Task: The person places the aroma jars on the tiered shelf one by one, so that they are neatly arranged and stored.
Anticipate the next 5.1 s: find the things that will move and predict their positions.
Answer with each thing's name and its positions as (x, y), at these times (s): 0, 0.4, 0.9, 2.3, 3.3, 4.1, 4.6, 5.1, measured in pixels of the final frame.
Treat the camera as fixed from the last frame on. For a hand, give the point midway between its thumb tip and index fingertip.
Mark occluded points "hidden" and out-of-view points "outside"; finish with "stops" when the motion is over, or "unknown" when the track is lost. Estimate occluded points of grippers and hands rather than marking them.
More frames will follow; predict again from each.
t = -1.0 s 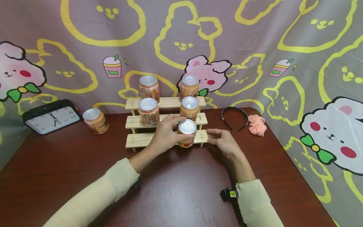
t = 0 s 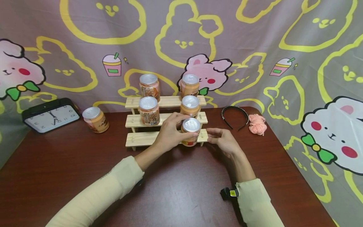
left hand: (194, 127) (192, 126) (176, 129) (113, 111) (86, 106) (92, 112) stops

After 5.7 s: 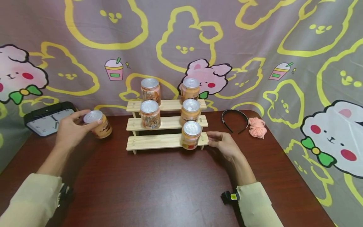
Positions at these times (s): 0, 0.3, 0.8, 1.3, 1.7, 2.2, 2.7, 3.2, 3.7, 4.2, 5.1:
orange aroma jar with silver lid and dark lettering: (98, 124) (98, 125) (103, 128) (109, 131) (118, 132) (130, 134) (137, 136) (144, 137) (147, 137) (149, 138) (151, 138)
left hand: (94, 116) (94, 117) (98, 121) (106, 124) (117, 124) (130, 127) (137, 129) (143, 130) (147, 132) (150, 132) (151, 133)

